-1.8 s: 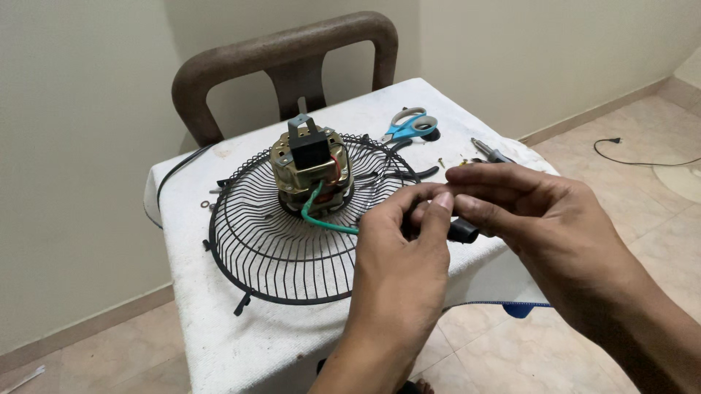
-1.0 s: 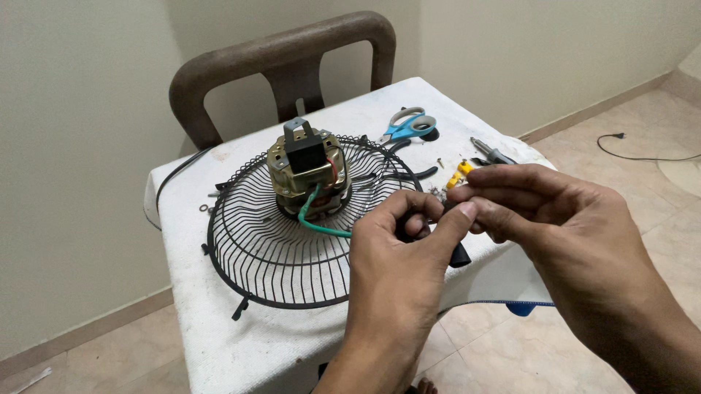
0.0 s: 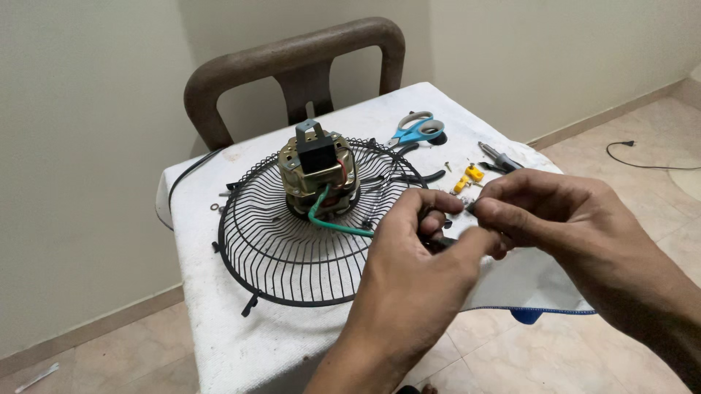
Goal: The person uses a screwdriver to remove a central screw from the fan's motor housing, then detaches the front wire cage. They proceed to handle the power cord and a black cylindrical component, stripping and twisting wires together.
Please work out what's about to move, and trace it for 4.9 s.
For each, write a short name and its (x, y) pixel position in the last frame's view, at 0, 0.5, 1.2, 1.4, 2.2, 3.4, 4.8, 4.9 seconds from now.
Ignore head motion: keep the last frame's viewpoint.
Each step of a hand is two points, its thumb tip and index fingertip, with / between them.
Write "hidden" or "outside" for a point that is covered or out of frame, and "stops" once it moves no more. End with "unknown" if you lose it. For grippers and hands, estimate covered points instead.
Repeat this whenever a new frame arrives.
black power cord with taped wire ends: (447, 239) (449, 223) (445, 223) (442, 219) (459, 209) (463, 226) (448, 223) (452, 225)
left hand: (482, 236)/(461, 221) (438, 227)/(423, 190) (439, 226)/(423, 198) (453, 217)/(449, 203) (453, 200)/(454, 197) (472, 243)/(469, 250) (453, 206)/(451, 205) (456, 206)/(454, 202)
right hand: (490, 213)/(483, 216) (475, 221)/(466, 212) (469, 225)/(459, 213) (476, 212)/(465, 198) (483, 200)/(470, 190) (481, 210)/(479, 186) (505, 194)/(478, 197) (494, 196)/(473, 198)

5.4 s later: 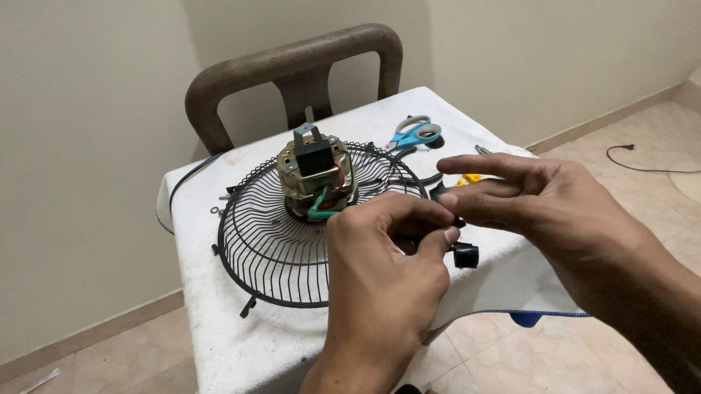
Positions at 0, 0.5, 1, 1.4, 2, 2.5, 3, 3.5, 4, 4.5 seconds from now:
black power cord with taped wire ends: (447, 227) (439, 228) (437, 220) (424, 223) (433, 229) (428, 227) (428, 256) (395, 253) (402, 245) (434, 255)
left hand: (453, 227)/(452, 216) (427, 213)/(410, 203) (437, 218)/(423, 220) (412, 213)/(396, 223) (429, 223)/(409, 231) (420, 218)/(395, 217) (433, 209)/(426, 193) (407, 180)/(404, 184) (415, 175)/(416, 176) (437, 204)/(426, 190)
right hand: (460, 200)/(456, 176) (481, 219)/(469, 196) (481, 188)/(462, 196) (462, 211)/(469, 185) (434, 192)/(423, 205) (452, 190)/(431, 211) (449, 206)/(450, 205) (459, 184)/(439, 172) (473, 188)/(463, 194) (472, 171)/(464, 171)

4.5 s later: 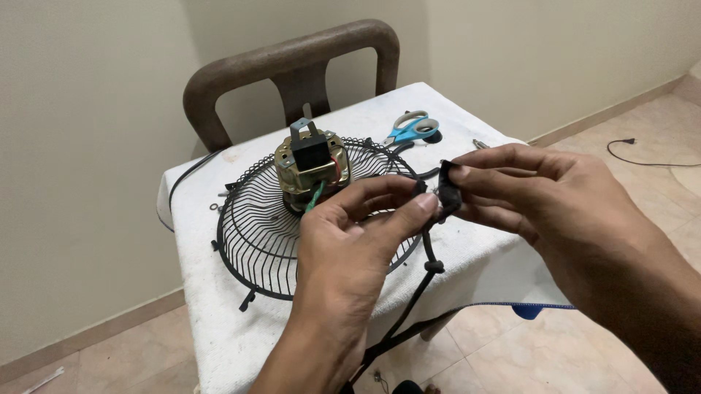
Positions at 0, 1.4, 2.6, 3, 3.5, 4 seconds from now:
black power cord with taped wire ends: (429, 252) (443, 224) (424, 247) (428, 257) (418, 251) (420, 252)
left hand: (431, 201)/(420, 187) (450, 229)/(447, 219) (431, 215)/(410, 176) (439, 225)/(425, 183) (419, 205)/(403, 183) (423, 213)/(407, 184)
right hand: (466, 167)/(458, 167) (468, 200)/(462, 196) (473, 210)/(467, 226) (459, 213)/(448, 240) (459, 236)/(435, 222) (439, 230)/(442, 211)

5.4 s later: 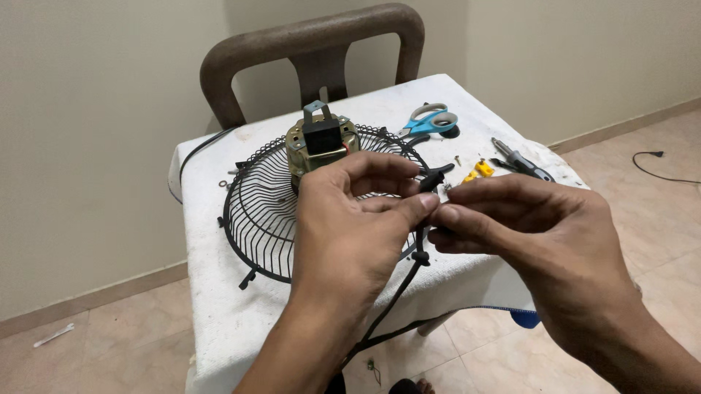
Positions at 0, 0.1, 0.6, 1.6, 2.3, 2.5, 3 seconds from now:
black power cord with taped wire ends: (421, 246) (420, 244) (427, 229) (360, 264) (371, 306) (289, 334) outside
black cylindrical motor cover: hidden hidden hidden outside (319, 359) outside outside
left hand: (430, 201)/(414, 169) (431, 195)/(424, 165) (432, 235)/(430, 196) (356, 314)/(364, 311) (361, 223)/(379, 236) (301, 269)/(320, 277) outside
right hand: (459, 221)/(452, 200) (451, 223)/(454, 192) (444, 237)/(432, 220) (383, 154)/(365, 145) (309, 382)/(323, 356) (301, 386)/(320, 382) (275, 289)/(278, 280)

